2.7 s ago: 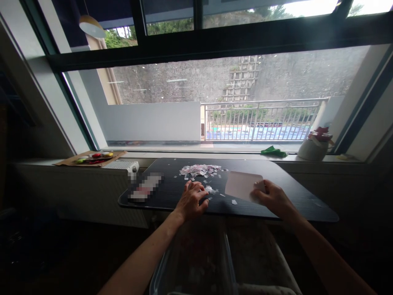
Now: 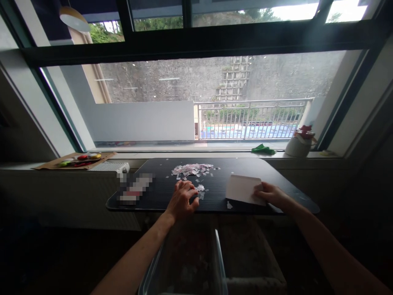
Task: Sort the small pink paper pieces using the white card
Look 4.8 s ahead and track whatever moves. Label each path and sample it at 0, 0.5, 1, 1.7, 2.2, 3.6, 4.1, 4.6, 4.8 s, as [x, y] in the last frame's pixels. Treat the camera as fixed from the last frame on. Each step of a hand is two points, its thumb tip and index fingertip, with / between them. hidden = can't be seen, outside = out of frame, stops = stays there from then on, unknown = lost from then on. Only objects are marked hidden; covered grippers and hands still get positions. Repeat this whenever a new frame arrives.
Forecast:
white card: [244, 189] [247, 198] [218, 185] [226, 189] [219, 196] [213, 195] [221, 185] [221, 182] [221, 180]
left hand: [197, 199]/[199, 197] [197, 198]/[199, 195] [192, 189]/[195, 190] [192, 190]/[195, 191] [192, 190]/[195, 192] [190, 188]/[194, 190] [184, 192]/[187, 191] stops
right hand: [252, 194]/[253, 190] [258, 200]/[257, 197] [225, 190]/[229, 187] [234, 191]/[235, 189] [227, 200]/[228, 196] [224, 196]/[223, 193] [231, 187]/[229, 186] [231, 184]/[228, 183] [229, 184]/[228, 184]

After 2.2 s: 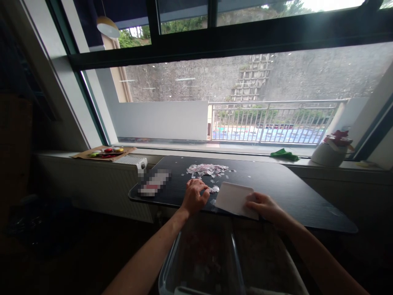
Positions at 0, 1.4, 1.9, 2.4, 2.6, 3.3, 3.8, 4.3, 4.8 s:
white card: [235, 199] [229, 197] [237, 188] [238, 185] [238, 183] [234, 186] [237, 184] [237, 186] [234, 185]
left hand: [208, 189]/[210, 192] [206, 187]/[209, 190] [199, 191]/[202, 190] stops
right hand: [244, 204]/[244, 200] [241, 200]/[239, 196] [249, 191]/[246, 189] [248, 188]/[245, 187] [247, 188]/[245, 187] [246, 190]/[242, 188] [248, 189]/[245, 186] [248, 189]/[244, 186] [244, 189]/[241, 186]

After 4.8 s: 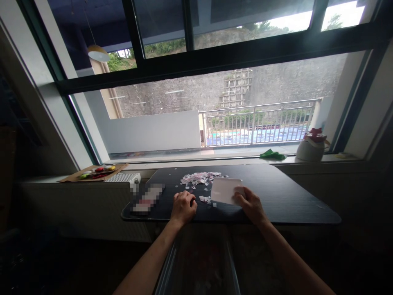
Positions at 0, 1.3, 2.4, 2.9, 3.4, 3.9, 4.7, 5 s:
white card: [227, 191] [226, 192] [227, 193] [227, 194] [229, 191] [222, 197] [223, 199] [218, 203]
left hand: [193, 201]/[196, 201] [193, 201]/[195, 201] [193, 201]/[195, 201] [196, 201]/[200, 200] [203, 211]/[208, 206] [197, 199]/[200, 199] [194, 199]/[197, 201] [194, 199]/[196, 201]
right hand: [236, 194]/[234, 191] [236, 195]/[233, 192] [237, 195]/[235, 193] [238, 195]/[235, 193] [239, 194]/[236, 192] [232, 199]/[230, 198] [232, 198]/[230, 198] [228, 202]/[227, 201]

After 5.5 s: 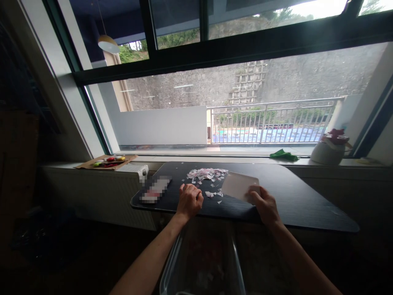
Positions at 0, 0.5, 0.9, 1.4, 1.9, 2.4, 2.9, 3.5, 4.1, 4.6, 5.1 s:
left hand: [200, 193]/[203, 196] [203, 197]/[206, 197] [203, 196]/[206, 197] [203, 196]/[205, 197] [203, 196]/[205, 197] [203, 197]/[206, 197] [206, 195]/[209, 193] [215, 201]/[219, 199] [213, 210]/[218, 209] [201, 195]/[204, 194] [201, 194]/[203, 194]

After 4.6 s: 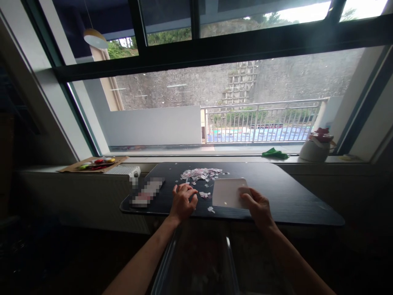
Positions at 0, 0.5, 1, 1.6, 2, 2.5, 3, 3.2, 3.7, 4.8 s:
white card: [230, 193] [235, 193] [238, 201] [262, 203] [265, 206] [256, 199] [258, 206] [254, 204] [251, 201] [260, 205]
right hand: [241, 194]/[237, 192] [248, 194]/[244, 191] [250, 202]/[246, 199] [275, 203]/[271, 199] [278, 209]/[274, 208] [268, 202]/[268, 204] [270, 209]/[269, 208] [266, 206]/[265, 205] [260, 202]/[260, 202] [271, 207]/[272, 207]

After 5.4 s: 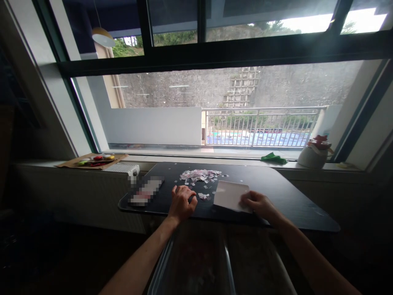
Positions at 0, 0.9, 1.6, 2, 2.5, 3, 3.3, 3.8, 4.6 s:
white card: [232, 196] [228, 193] [225, 203] [225, 206] [225, 196] [217, 200] [219, 204] [217, 195] [217, 198]
left hand: [195, 197]/[197, 197] [195, 197]/[197, 197] [195, 197]/[197, 197] [195, 197]/[197, 197] [194, 197]/[197, 197] [193, 195]/[196, 196] [193, 195]/[196, 195] [190, 190]/[195, 192] [184, 197]/[187, 196]
right hand: [240, 197]/[241, 197] [238, 198]/[237, 195] [236, 206]/[236, 206] [236, 211]/[235, 210] [235, 199]/[235, 199] [225, 203]/[225, 203] [229, 206]/[229, 206] [225, 197]/[226, 197] [226, 202]/[227, 201]

